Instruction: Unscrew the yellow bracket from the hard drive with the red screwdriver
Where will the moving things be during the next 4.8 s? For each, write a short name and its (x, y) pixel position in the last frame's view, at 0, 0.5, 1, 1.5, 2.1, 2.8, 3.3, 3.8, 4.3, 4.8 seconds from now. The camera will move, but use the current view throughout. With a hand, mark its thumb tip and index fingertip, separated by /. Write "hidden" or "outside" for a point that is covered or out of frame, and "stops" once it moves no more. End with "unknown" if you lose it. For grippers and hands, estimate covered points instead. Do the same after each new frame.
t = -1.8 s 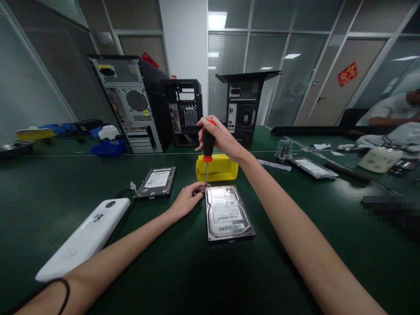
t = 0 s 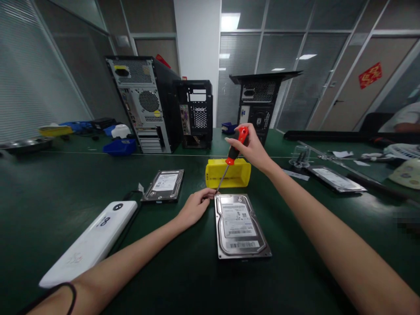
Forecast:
red and black screwdriver: (232, 156) (288, 183) (271, 186) (259, 190) (258, 187) stops
right hand: (228, 142)/(237, 132) (295, 168)/(310, 174) (278, 183)/(284, 177) (268, 200)/(267, 191) (224, 180)/(220, 178) (224, 181)/(219, 181) (223, 181)/(221, 183) (244, 195)/(242, 195) (244, 193)/(243, 195) (245, 190)/(245, 192)

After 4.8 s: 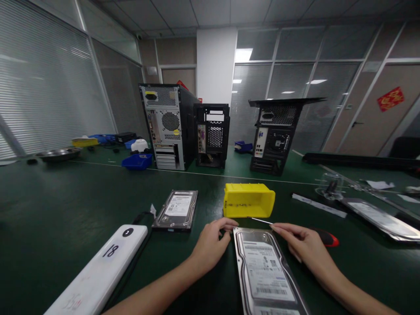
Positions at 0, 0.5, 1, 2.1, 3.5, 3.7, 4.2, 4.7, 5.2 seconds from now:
silver hard drive with white label: (264, 270) (264, 270) (264, 270) (264, 270) (260, 277) (257, 277) (254, 276) (258, 290) (258, 290)
left hand: (228, 235)/(241, 228) (228, 234)/(240, 228) (228, 234)/(240, 227) (229, 235)/(240, 227) (224, 224)/(231, 216) (220, 217)/(227, 212) (241, 222)/(244, 229) (257, 230)/(254, 248) (254, 230)/(254, 248)
right hand: (274, 227)/(269, 227) (275, 232)/(268, 231) (275, 231)/(268, 231) (275, 233)/(267, 230) outside/(273, 238) outside/(268, 241) (271, 247)/(260, 230) (265, 237)/(254, 226) (259, 232)/(252, 231)

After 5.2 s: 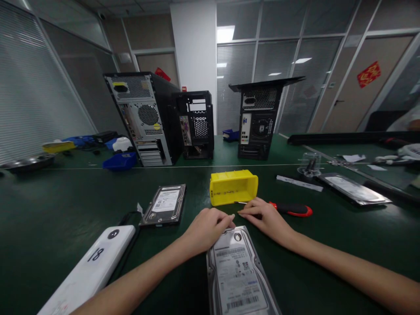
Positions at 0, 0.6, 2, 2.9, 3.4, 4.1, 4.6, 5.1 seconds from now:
left hand: (236, 215)/(237, 232) (239, 228)/(244, 218) (241, 230)/(246, 217) (242, 230)/(245, 213) (240, 230)/(245, 210) (239, 230)/(245, 210) (240, 228)/(250, 227) (239, 228)/(249, 229)
right hand: (243, 216)/(237, 216) (242, 225)/(241, 226) (243, 228)/(237, 228) (245, 227)/(236, 226) (246, 228)/(233, 224) (255, 224)/(241, 225) (256, 226)/(241, 226) (257, 227)/(241, 227)

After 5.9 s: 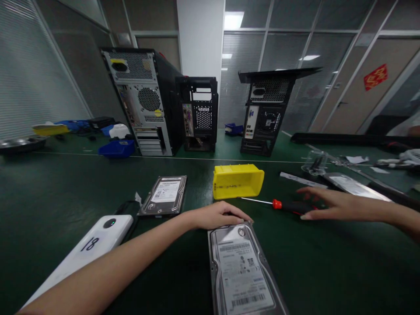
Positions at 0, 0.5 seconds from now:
red and black screwdriver: (283, 206) (308, 178)
right hand: (307, 210)/(295, 193) (325, 165)/(321, 162)

